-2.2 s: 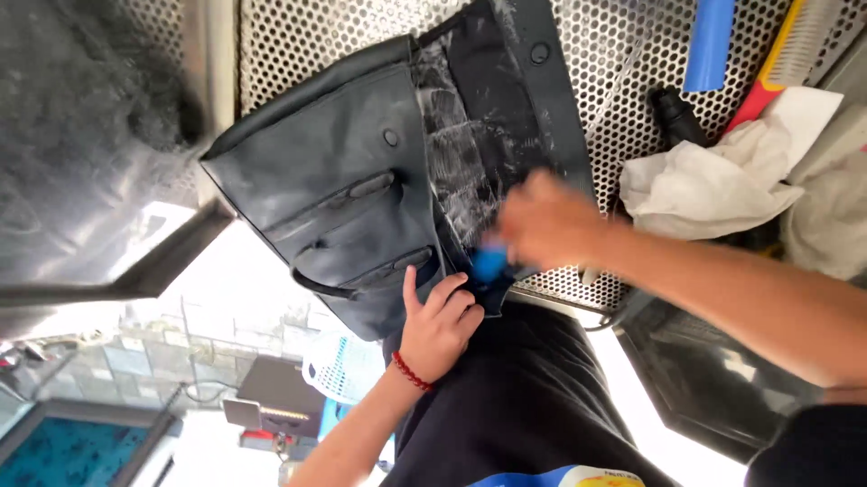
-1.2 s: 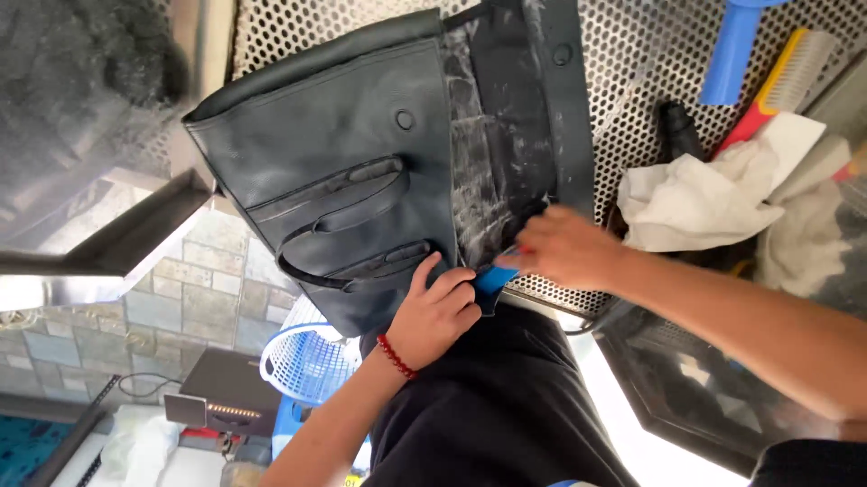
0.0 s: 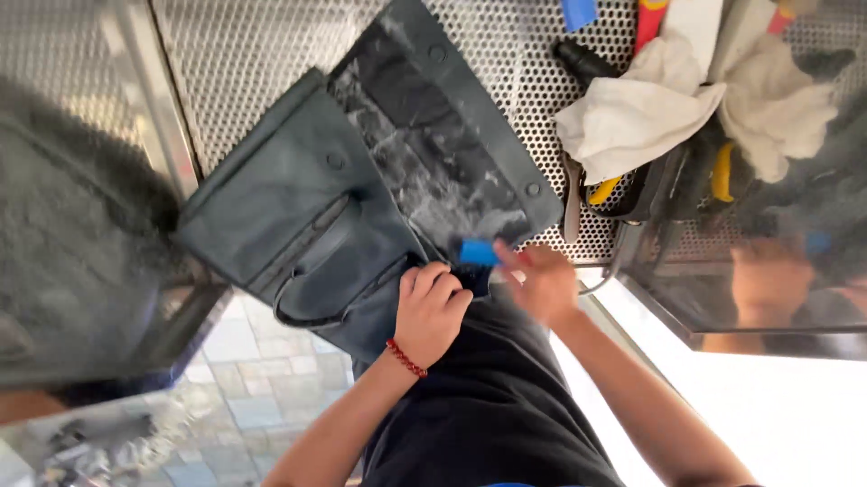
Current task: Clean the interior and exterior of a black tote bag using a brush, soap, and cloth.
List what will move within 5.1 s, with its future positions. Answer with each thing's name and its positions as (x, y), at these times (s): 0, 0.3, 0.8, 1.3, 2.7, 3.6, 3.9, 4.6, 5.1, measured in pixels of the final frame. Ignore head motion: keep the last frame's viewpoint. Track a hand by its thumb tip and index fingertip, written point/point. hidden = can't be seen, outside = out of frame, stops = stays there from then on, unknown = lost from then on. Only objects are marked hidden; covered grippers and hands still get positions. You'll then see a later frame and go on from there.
black tote bag: (363, 189) (377, 183) (388, 189) (392, 182) (371, 188) (361, 192) (356, 197) (356, 208) (359, 185)
blue and red scrub brush: (496, 256) (516, 258) (509, 269) (522, 263) (514, 208) (442, 170) (456, 224) (409, 71) (379, 122)
left hand: (464, 300)/(468, 295) (460, 296)/(465, 296) (466, 301)/(470, 299) (467, 298)/(471, 296) (457, 302)/(454, 308) (368, 224)/(367, 224) (359, 233)/(358, 229) (360, 229)/(360, 227) (373, 249)/(367, 241)
right hand: (503, 268)/(494, 244) (518, 273)/(516, 250) (508, 284)/(510, 262) (526, 276)/(516, 256) (510, 223)/(520, 199) (450, 188)/(441, 156) (461, 244)/(454, 213) (410, 94)/(410, 55) (390, 143)/(368, 116)

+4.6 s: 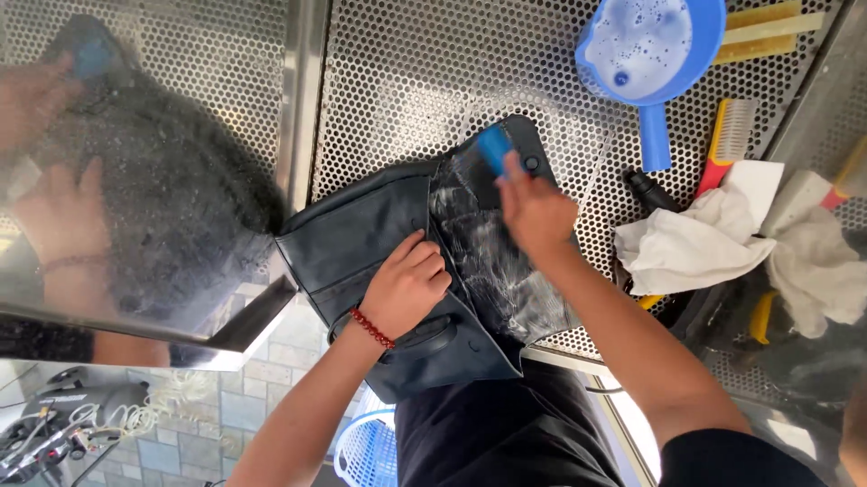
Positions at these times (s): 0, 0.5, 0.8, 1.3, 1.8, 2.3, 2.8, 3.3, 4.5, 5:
black tote bag: (436, 264) (447, 247) (452, 246) (448, 248) (447, 248) (447, 243) (439, 248) (447, 241) (440, 248) (453, 255)
blue and red scrub brush: (505, 165) (471, 198) (476, 159) (497, 124) (497, 175) (479, 219) (474, 235) (516, 315) (521, 332) (555, 292)
left hand: (435, 282)/(436, 281) (444, 303)/(442, 295) (440, 298)/(440, 288) (439, 301)/(438, 290) (443, 296)/(439, 286) (446, 299)/(445, 287) (451, 307)/(450, 309) (463, 342)/(462, 338) (460, 328)/(459, 328) (465, 327)/(467, 329)
right hand: (501, 181)/(510, 154) (475, 216)/(465, 192) (489, 170)/(466, 159) (508, 137)/(496, 120) (496, 196)/(495, 169) (498, 233)/(475, 218) (507, 261)/(473, 253) (531, 327)/(513, 329) (537, 348)/(526, 342) (561, 310)/(562, 294)

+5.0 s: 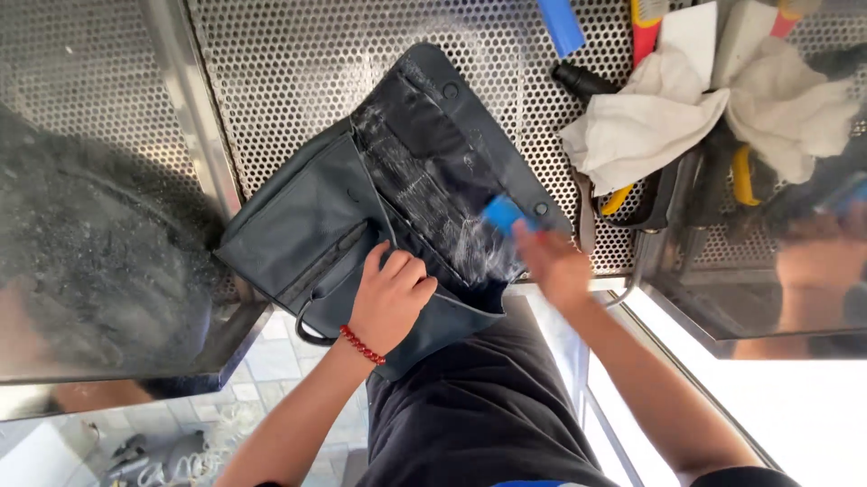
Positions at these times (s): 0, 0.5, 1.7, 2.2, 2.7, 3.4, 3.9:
black tote bag: (393, 216) (387, 239) (392, 245) (391, 240) (389, 235) (400, 232) (410, 232)
blue and red scrub brush: (518, 225) (496, 126) (472, 143) (543, 204) (545, 237) (561, 241) (546, 200)
left hand: (427, 285)/(429, 286) (423, 295)/(424, 297) (451, 301)/(444, 292) (451, 295)/(446, 287) (453, 299)/(447, 290) stops
right hand: (530, 241)/(524, 224) (489, 151)/(486, 125) (480, 160)/(476, 130) (542, 222)/(545, 196) (543, 249)/(541, 228) (545, 252)/(553, 230) (530, 223)/(540, 199)

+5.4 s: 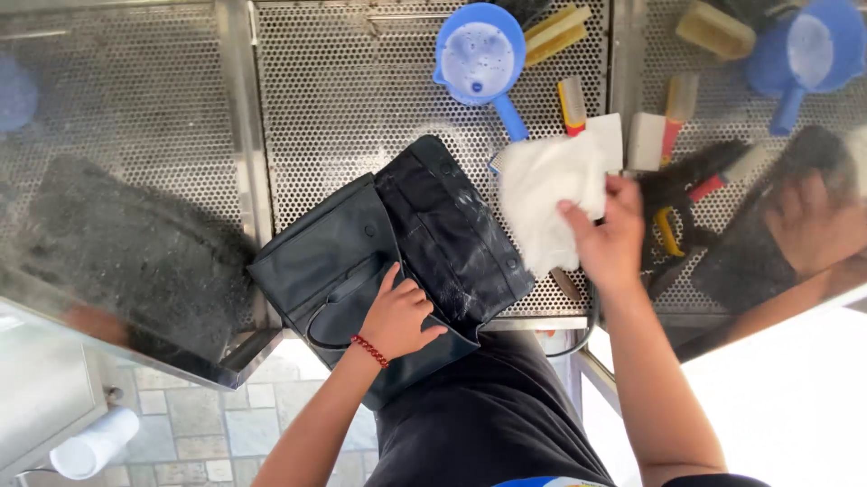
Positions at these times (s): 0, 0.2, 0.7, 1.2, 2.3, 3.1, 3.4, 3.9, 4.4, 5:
black tote bag: (389, 268) (387, 273) (392, 265) (385, 267) (386, 256) stops
white cloth: (551, 196) (505, 213) (436, 242) (395, 209) (396, 222) (398, 241) (452, 299) (415, 246) (424, 223) (425, 262)
left hand: (441, 331)/(424, 316) (417, 326)/(415, 327) (430, 293)/(403, 283) (344, 221)/(329, 183) (348, 206)/(350, 182) (398, 278)/(393, 280) (387, 289)/(385, 287) (389, 286)/(386, 287) (392, 284)/(390, 286) (391, 279)/(389, 280)
right hand: (564, 206)/(574, 190) (510, 218)/(516, 200) (441, 263)/(416, 255) (399, 201)/(386, 180) (396, 239)/(369, 218) (404, 227)/(387, 216) (463, 306)/(438, 307) (416, 254)/(392, 251) (437, 222)/(415, 226) (433, 270)/(405, 256)

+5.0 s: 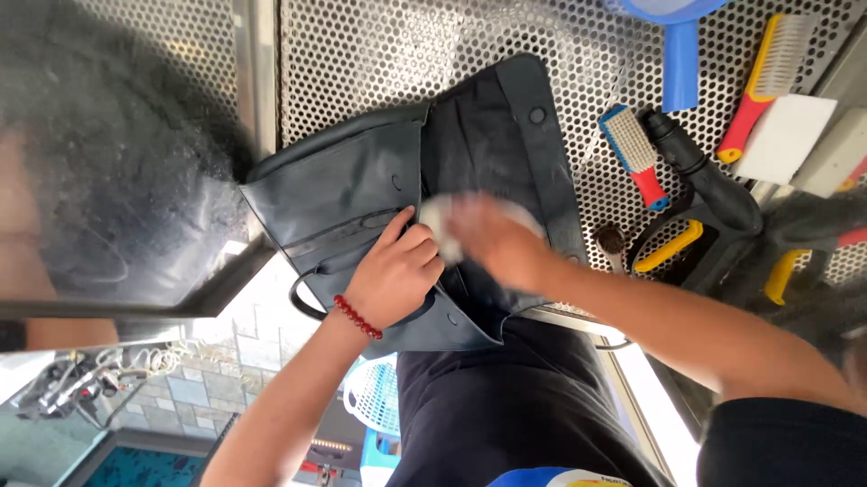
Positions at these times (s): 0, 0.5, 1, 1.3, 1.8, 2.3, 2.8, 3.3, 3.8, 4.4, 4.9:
black tote bag: (423, 214) (420, 214) (426, 214) (422, 218) (427, 227) (417, 223) (417, 223) (417, 223) (417, 223) (417, 223) (416, 234)
white cloth: (467, 225) (455, 151) (449, 192) (488, 239) (491, 240) (514, 264) (479, 281) (500, 395) (532, 372) (499, 376) (494, 162)
left hand: (427, 272)/(423, 272) (424, 267)/(423, 271) (426, 272)/(426, 272) (422, 281)/(424, 285) (496, 272)/(475, 248) (467, 242)/(464, 234) (383, 252)/(414, 251) (381, 371)/(389, 350) (493, 286)/(506, 278) (461, 329)/(479, 294) (450, 232)/(469, 207)
right hand: (478, 250)/(449, 225) (465, 191)/(455, 156) (469, 223)/(444, 195) (499, 225)/(484, 214) (509, 246)/(497, 228) (558, 265)/(554, 234) (583, 298)/(581, 279) (650, 360)/(654, 306) outside (512, 379)/(511, 349) (494, 200)/(492, 163)

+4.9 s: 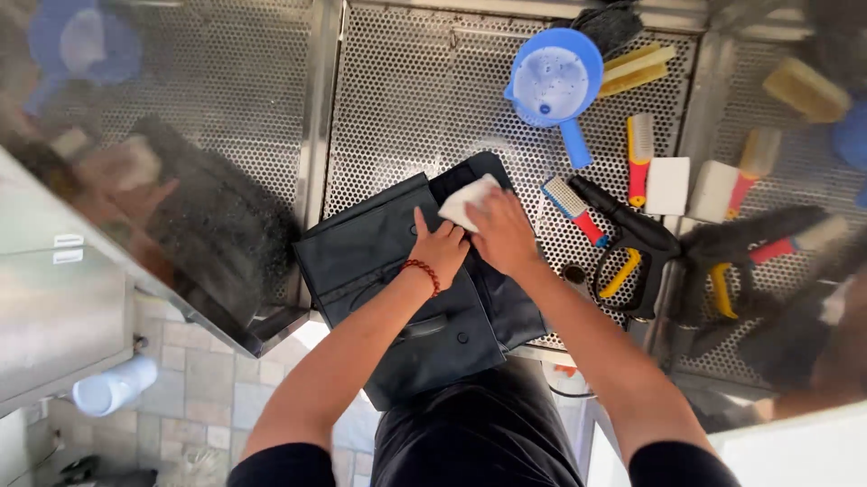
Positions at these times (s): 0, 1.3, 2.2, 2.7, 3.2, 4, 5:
black tote bag: (423, 281) (422, 264) (425, 261) (420, 261) (422, 267) (420, 269) (419, 274)
white cloth: (471, 206) (460, 276) (486, 176) (449, 192) (461, 185) (513, 247) (512, 237)
left hand: (448, 264)/(460, 246) (416, 275)/(413, 278) (420, 262)/(420, 265) (433, 228)/(431, 212) (421, 226)/(417, 188) (440, 218)/(442, 176) (442, 221)/(442, 178)
right hand: (476, 235)/(469, 204) (482, 293)/(453, 283) (471, 176)/(478, 141) (462, 203)/(457, 173) (466, 201)/(447, 178) (509, 269)/(509, 236) (503, 265)/(509, 231)

